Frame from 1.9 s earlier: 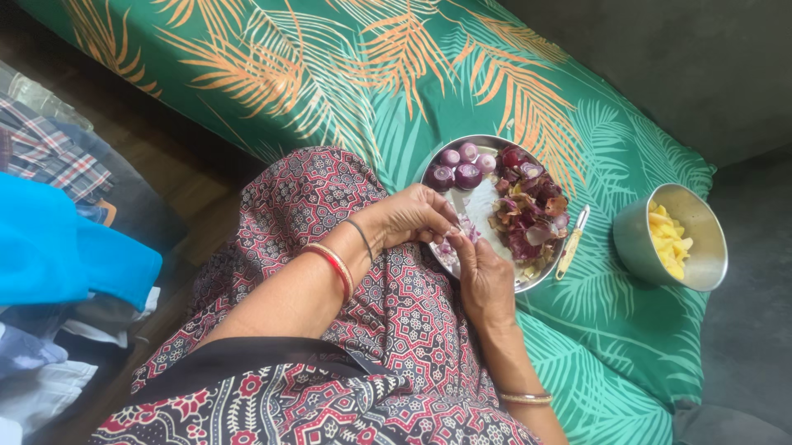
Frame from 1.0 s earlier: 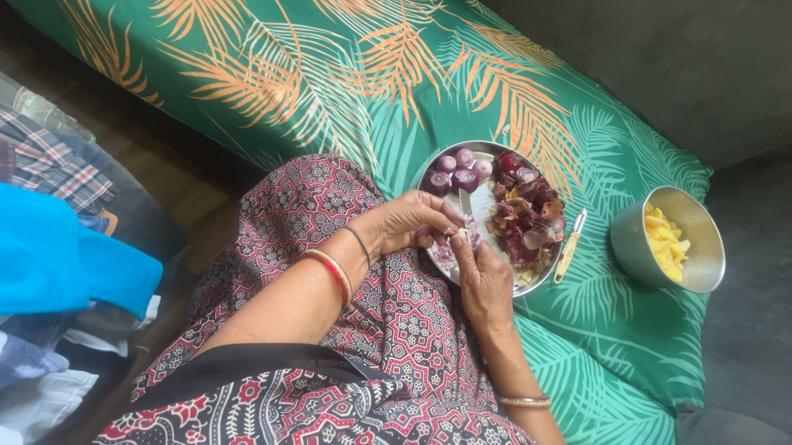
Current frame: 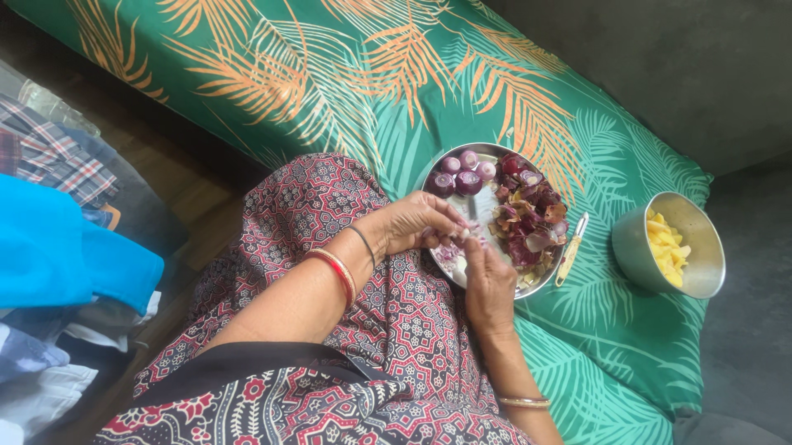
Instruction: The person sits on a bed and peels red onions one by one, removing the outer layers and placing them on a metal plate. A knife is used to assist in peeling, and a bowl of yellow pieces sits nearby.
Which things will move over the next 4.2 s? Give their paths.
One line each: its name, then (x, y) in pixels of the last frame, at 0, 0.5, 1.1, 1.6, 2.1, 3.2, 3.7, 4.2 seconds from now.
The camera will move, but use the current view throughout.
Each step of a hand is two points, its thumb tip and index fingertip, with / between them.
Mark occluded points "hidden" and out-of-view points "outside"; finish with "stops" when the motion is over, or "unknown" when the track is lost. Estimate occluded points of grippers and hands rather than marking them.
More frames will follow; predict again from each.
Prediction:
green-handled knife: (478, 234) (476, 232) (465, 232) (464, 233) (468, 233) (474, 251) (497, 244) (466, 251)
round steel plate: (491, 220) (491, 220) (491, 220) (491, 220) (491, 220) (491, 220) (509, 199) (499, 197)
red onion piece: (458, 234) (457, 234) (444, 234) (444, 235) (447, 236) (450, 207) (437, 192) (438, 189)
left hand: (454, 229)/(459, 225) (454, 235)/(463, 229) (451, 233)/(454, 228) (452, 232)/(453, 225) (453, 233)/(455, 225) (456, 206)/(459, 199) (441, 179)/(438, 181) (442, 180)/(438, 182)
right hand: (473, 239)/(462, 245) (462, 239)/(471, 255) (462, 243)/(457, 254) (459, 242)/(462, 264) (460, 243)/(463, 262) (449, 273)/(470, 275) (473, 259)/(494, 260) (449, 269)/(454, 268)

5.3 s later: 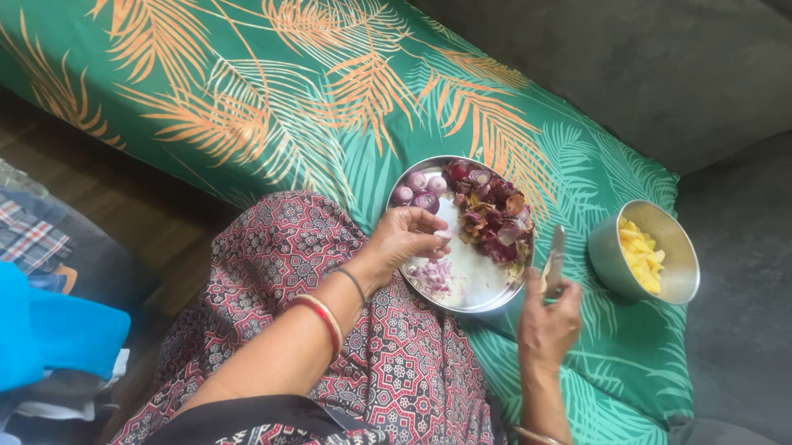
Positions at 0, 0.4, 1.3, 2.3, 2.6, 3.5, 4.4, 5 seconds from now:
green-handled knife: (554, 269) (460, 250) (468, 262) (450, 256) (466, 256) (452, 255) (465, 264) (464, 256)
red onion piece: (439, 235) (446, 251) (453, 259) (439, 258) (452, 259) (438, 258) (449, 261) (455, 260)
left hand: (445, 239)/(444, 229) (444, 251)/(450, 245) (449, 259)/(456, 254) (446, 258)/(454, 253) (450, 257)/(456, 255) (442, 257)/(446, 254) (445, 252)/(444, 247) (449, 255)/(455, 254)
right hand: (533, 271)/(550, 283) (446, 262)/(462, 278) (453, 265)/(463, 284) (450, 268)/(452, 285) (457, 267)/(458, 283) (449, 268)/(445, 277) (447, 271)/(460, 287) (460, 269)/(447, 286)

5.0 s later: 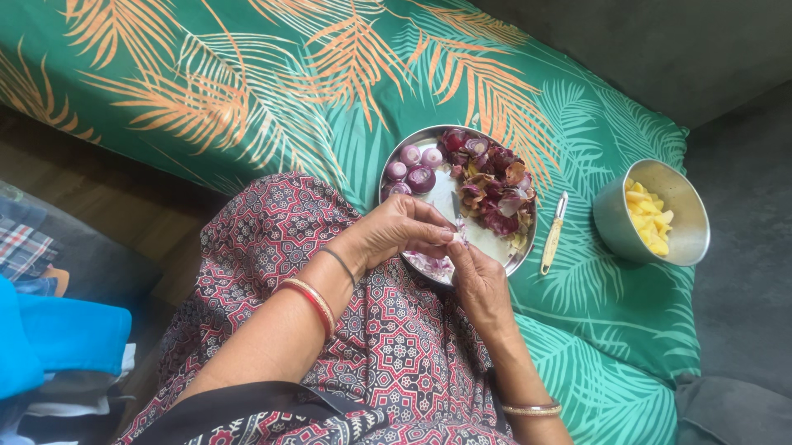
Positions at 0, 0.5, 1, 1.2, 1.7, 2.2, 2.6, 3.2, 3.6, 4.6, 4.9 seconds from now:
red onion piece: (452, 236) (451, 233) (450, 232) (449, 233) (448, 231) (447, 234) (435, 232) (442, 230) (442, 231) (445, 234) (437, 233)

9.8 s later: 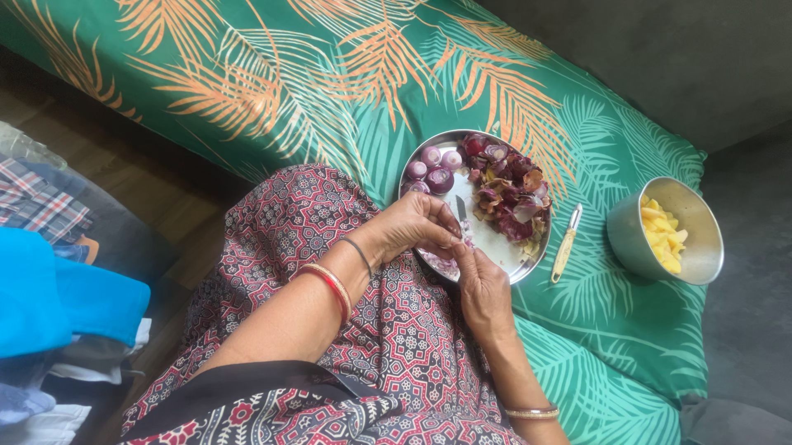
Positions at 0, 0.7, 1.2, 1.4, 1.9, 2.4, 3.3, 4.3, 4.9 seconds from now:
green-handled knife: (467, 232) (466, 234) (470, 234) (469, 226) (478, 228) (482, 226) (421, 185) (458, 207) (437, 229)
red onion piece: (455, 241) (455, 242) (446, 225) (446, 218) (451, 215) hidden hidden hidden hidden
large peeled red onion: (416, 189) (416, 189) (416, 189) (416, 189) (416, 189) (416, 189) (420, 191) (456, 230) (435, 187)
left hand: (453, 238)/(456, 232) (452, 241)/(454, 232) (448, 223)/(449, 218) (450, 219)/(444, 209) (456, 218)/(448, 213) (443, 213)/(448, 213) (404, 165)/(387, 142) (439, 220)/(451, 219) (428, 202)/(419, 176)
right hand: (461, 247)/(457, 268) (459, 248)/(461, 264) (482, 243)/(476, 262) (478, 236)/(485, 258) (489, 229)/(480, 263) (475, 247)/(485, 243) (405, 210)/(435, 186) (441, 239)/(439, 235) (444, 196)/(450, 243)

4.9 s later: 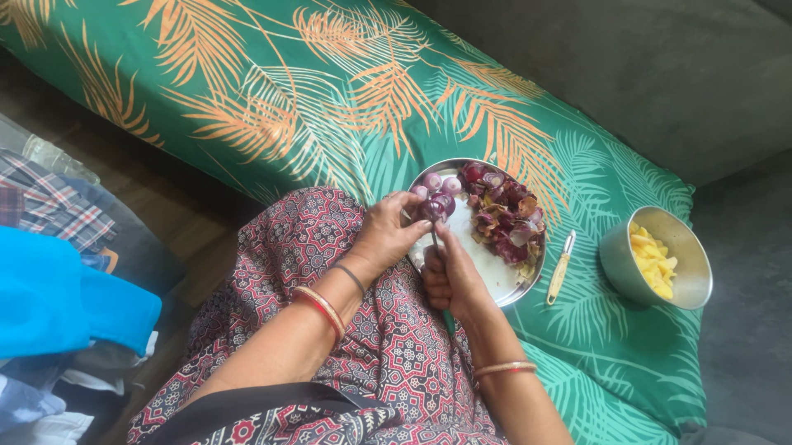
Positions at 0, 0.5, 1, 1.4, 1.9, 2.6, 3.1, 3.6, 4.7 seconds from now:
green-handled knife: (437, 251) (463, 250) (478, 250) (453, 247) (458, 272) (455, 251) (456, 250) (462, 252) (455, 249)
large peeled red onion: (434, 211) (435, 211) (463, 258) (455, 258) (442, 259) stops
left hand: (428, 225)/(420, 200) (437, 225)/(434, 197) (449, 255)/(469, 240) (443, 249)/(469, 239) (441, 250)/(455, 247) (448, 251)/(452, 253) (446, 253)/(452, 249) (448, 251)/(453, 248) (446, 255)/(450, 255)
right hand: (444, 219)/(449, 265) (465, 222)/(463, 263) (448, 267)/(461, 252) (445, 268)/(443, 268) (468, 260)/(461, 297) (454, 261)/(450, 281) (456, 262)/(449, 286) (454, 262)/(453, 286) (452, 262)/(447, 284)

